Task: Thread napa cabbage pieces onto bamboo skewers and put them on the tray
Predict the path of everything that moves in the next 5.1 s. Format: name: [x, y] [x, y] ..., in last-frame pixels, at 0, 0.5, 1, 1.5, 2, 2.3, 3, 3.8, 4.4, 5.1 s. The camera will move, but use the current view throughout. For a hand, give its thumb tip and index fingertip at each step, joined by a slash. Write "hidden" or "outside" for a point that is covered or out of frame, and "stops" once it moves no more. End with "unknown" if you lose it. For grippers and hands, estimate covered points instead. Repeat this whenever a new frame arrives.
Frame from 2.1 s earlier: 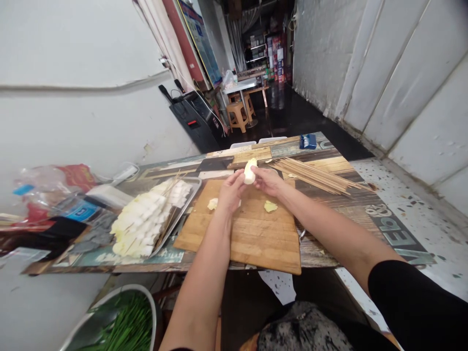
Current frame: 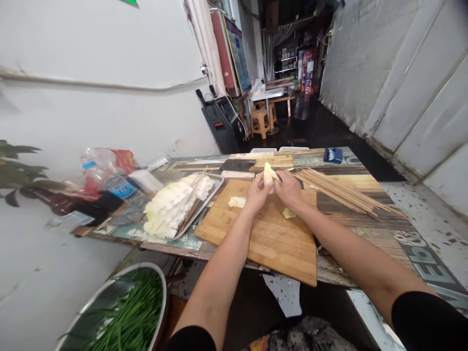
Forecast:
napa cabbage heart: [268, 177] [257, 177] [257, 173] [264, 174] [266, 176] [262, 180] [261, 171] [264, 171] [245, 173] [258, 171]
long napa cabbage leaf: hidden [282, 165] [274, 200] stops
pale napa cabbage leaf: hidden hidden hidden hidden hidden [282, 162] [271, 201] stops
large napa cabbage leaf: hidden hidden hidden hidden hidden hidden hidden hidden [283, 158] [276, 216]
left hand: [275, 183]/[269, 171] [255, 179]/[256, 173] [255, 169]/[256, 169] [263, 173]/[264, 170] [265, 173]/[265, 169] [261, 174]/[265, 173] [264, 174]/[261, 172] [265, 175]/[264, 173] [238, 166]/[249, 171] [255, 168]/[266, 166]
right hand: [272, 178]/[273, 176] [280, 173]/[283, 172] [264, 179]/[266, 179] [266, 169]/[264, 171] [265, 175]/[268, 176] [277, 168]/[280, 167] unknown

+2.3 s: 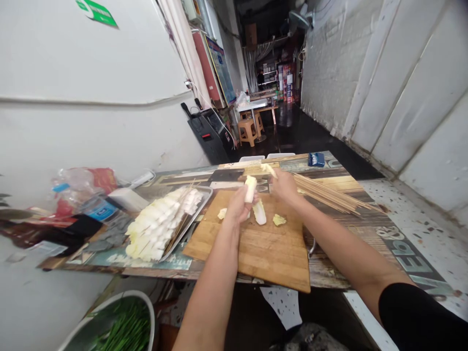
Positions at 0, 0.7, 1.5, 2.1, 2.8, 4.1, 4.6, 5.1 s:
napa cabbage heart: [250, 189] [249, 181] [252, 181] [233, 184] [246, 181] [241, 189] [251, 185] [260, 177]
pale napa cabbage leaf: [268, 171] [261, 210] stops
large napa cabbage leaf: hidden hidden hidden [268, 167] [266, 224] stops
small napa cabbage leaf: hidden hidden hidden hidden hidden [267, 173] [275, 215] [275, 215]
left hand: [249, 183]/[253, 182] [251, 183]/[249, 182] [253, 185]/[252, 182] [226, 177]/[237, 181] [242, 178]/[253, 175] [233, 183]/[238, 189] [250, 184]/[248, 181] [237, 183]/[235, 182]

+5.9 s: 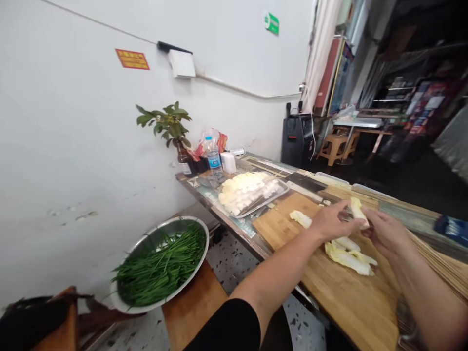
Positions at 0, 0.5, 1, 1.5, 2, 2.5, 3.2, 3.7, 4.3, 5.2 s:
napa cabbage heart: [358, 213] [352, 197] [271, 205] [208, 180] [212, 184] [219, 191] stops
small napa cabbage leaf: [363, 257] [363, 257] [363, 257] [363, 257] [363, 257] [363, 257] [363, 257] hidden hidden [331, 285]
left hand: [366, 222]/[354, 199] [344, 209]/[346, 190] [264, 213]/[269, 204] [213, 184]/[211, 181] unknown
right hand: [360, 208]/[360, 211] [360, 206]/[361, 211] [375, 236]/[375, 245] [427, 267]/[419, 268] [463, 269]/[447, 269] unknown

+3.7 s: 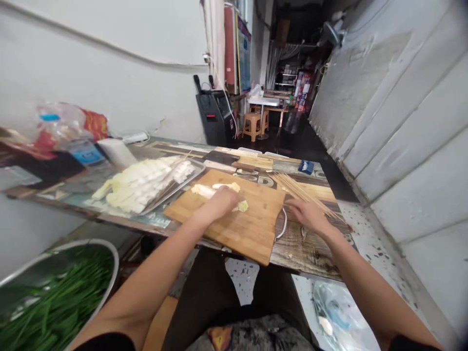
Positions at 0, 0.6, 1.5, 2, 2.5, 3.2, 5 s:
small napa cabbage leaf: hidden hidden [229, 229] [229, 228] [227, 228] [227, 228] [235, 345]
bamboo skewer: hidden hidden [247, 237] [249, 232] [250, 235] [251, 239] [259, 336]
left hand: [238, 203]/[243, 204] [228, 198]/[235, 189] [234, 221]/[232, 218] [235, 219]/[233, 220] [234, 221]/[230, 223] [235, 223]/[231, 224] [235, 328]/[243, 315]
right hand: [291, 207]/[286, 204] [264, 202]/[269, 197] [271, 256]/[254, 239] [275, 254]/[260, 238] [274, 256]/[260, 239] [278, 264]/[261, 246] [294, 342]/[267, 314]

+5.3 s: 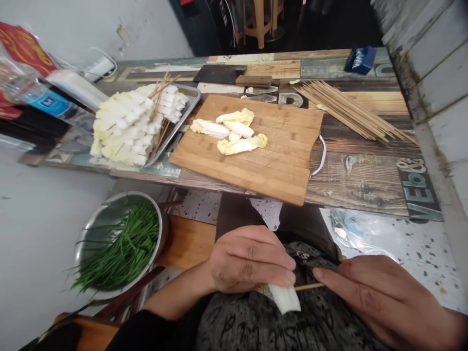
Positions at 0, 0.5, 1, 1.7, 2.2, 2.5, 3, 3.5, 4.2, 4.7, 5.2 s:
large napa cabbage leaf: [240, 145] [240, 145] [240, 145] [250, 142] [259, 160] [262, 170] [262, 169] [272, 183] [278, 218] [276, 222] [282, 226]
small napa cabbage leaf: [284, 296] [297, 272] [277, 225] [316, 207] [310, 196] [307, 205] [306, 204] [327, 210] [340, 220] [340, 220] [350, 220]
bamboo skewer: [308, 287] [299, 253] [291, 224] [304, 193] [298, 177] [297, 182] [297, 180] [304, 196] [309, 225] [308, 227] [316, 230]
left hand: [283, 284]/[299, 284] [296, 268]/[316, 267] [282, 217]/[284, 226] [247, 149]/[246, 148] [259, 142]/[263, 149] [262, 157]/[265, 157] [264, 154]/[266, 163] [270, 185]/[280, 182] [278, 216]/[291, 210] [275, 217]/[290, 214] [277, 218]/[293, 218]
right hand: [352, 295]/[315, 272] [330, 275]/[301, 262] [322, 238]/[298, 229] [343, 219]/[329, 200] [335, 202]/[317, 191] [335, 203]/[316, 197] [331, 204]/[312, 198] [357, 217]/[341, 201] [383, 238]/[356, 219] [382, 242]/[359, 221] [396, 246]/[387, 224]

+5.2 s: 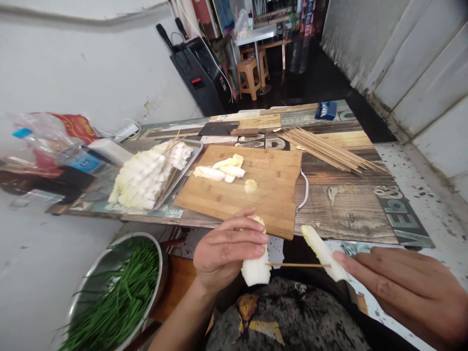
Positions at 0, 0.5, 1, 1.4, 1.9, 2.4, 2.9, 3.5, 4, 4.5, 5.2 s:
pale napa cabbage leaf: [233, 172] [233, 172] [233, 172] [233, 172] [233, 172] [233, 172] [235, 172] [229, 162] [250, 206] [243, 236] [243, 240]
large napa cabbage leaf: [256, 264] [258, 267] [260, 268] [268, 271] [282, 254] [303, 225] [306, 227] [303, 220] [299, 214] [297, 241] [298, 243]
small napa cabbage leaf: [324, 253] [326, 253] [321, 262] [306, 262] [301, 255] [315, 215] [317, 217] [315, 212] [309, 214] [312, 241] [315, 243]
bamboo skewer: [297, 265] [299, 266] [297, 269] [289, 271] [286, 253] [301, 213] [303, 214] [300, 209] [285, 209] [281, 243] [280, 245]
left hand: [255, 256]/[265, 256] [260, 259]/[274, 257] [262, 262]/[277, 259] [267, 266]/[284, 260] [281, 259]/[292, 234] [235, 190]/[235, 185] [229, 174]/[237, 168] [222, 155]/[228, 152] [252, 201]/[251, 198] [245, 234]/[247, 231] [246, 234]/[249, 231]
right hand: [370, 279]/[345, 257] [374, 277]/[348, 257] [361, 284]/[338, 261] [352, 291]/[316, 263] [328, 261]/[304, 244] [337, 228]/[327, 224] [340, 233]/[329, 225] [340, 227]/[327, 220] [332, 230]/[316, 216] [347, 259]/[327, 241] [350, 260]/[329, 243]

